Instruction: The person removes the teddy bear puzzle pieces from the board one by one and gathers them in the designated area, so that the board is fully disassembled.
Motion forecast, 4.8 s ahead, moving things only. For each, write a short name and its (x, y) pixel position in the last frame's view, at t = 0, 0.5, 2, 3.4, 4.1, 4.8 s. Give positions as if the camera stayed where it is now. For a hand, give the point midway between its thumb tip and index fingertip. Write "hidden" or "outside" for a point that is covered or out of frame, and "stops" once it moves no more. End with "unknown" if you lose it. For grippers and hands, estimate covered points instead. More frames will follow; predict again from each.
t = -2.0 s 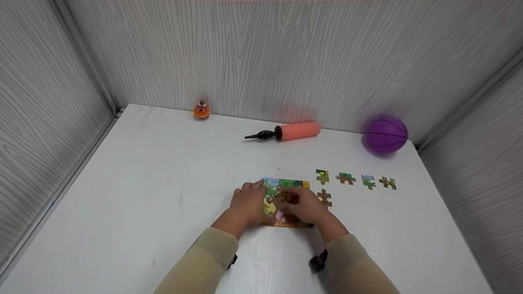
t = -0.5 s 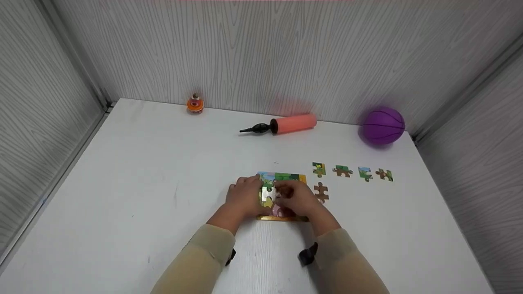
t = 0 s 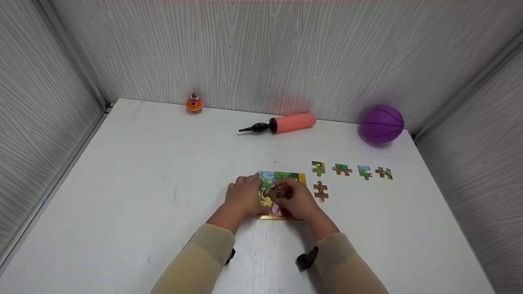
brown and yellow edge puzzle piece: (270, 193) (270, 193) (316, 183) (346, 193) stops
right hand: (271, 187) (271, 187) (315, 177) (345, 187) (347, 188) (308, 193)

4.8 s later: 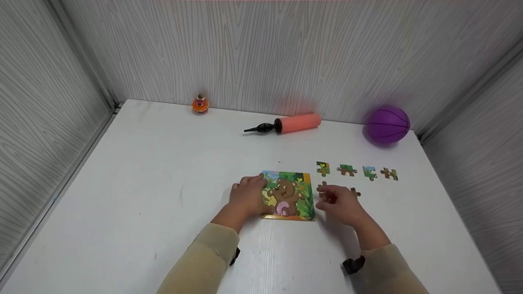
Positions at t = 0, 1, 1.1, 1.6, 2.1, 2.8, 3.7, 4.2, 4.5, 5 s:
green leafy corner puzzle piece: (305, 209) (304, 208) (304, 208) (304, 208) (304, 207) (309, 202) (369, 190) (374, 192) stops
right hand: (313, 193) (301, 206) (302, 206) (303, 206) (304, 205) (311, 198) (369, 185) (374, 189) stops

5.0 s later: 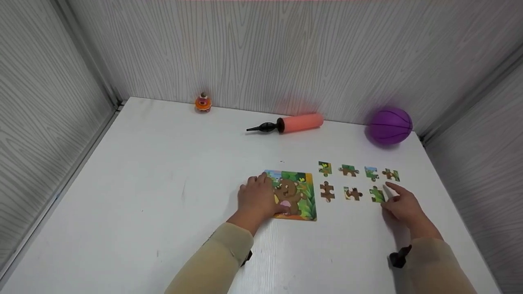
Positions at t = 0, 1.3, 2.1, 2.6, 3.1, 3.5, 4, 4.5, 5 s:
pink and brown puzzle piece: (291, 207) (290, 210) (290, 209) (298, 206) (348, 195) (389, 185) (401, 195) stops
right hand: (380, 189) (292, 209) (291, 208) (301, 202) (350, 191) (388, 181) (403, 191) stops

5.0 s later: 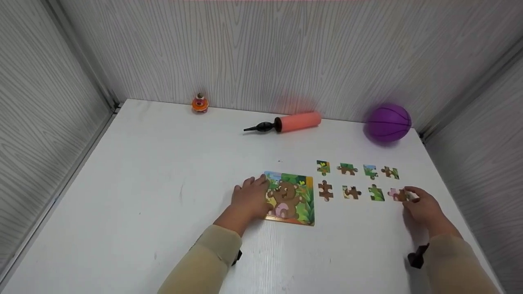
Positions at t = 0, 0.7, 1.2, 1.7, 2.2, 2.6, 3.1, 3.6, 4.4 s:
yellow corner puzzle piece with bear foot: (274, 210) (274, 210) (274, 210) (274, 210) (272, 207) (273, 207) (274, 207) (273, 207) (316, 209)
right hand: (401, 191) (370, 173) (307, 183) (273, 203) (274, 204) (274, 202) (274, 203) (273, 202) (316, 206)

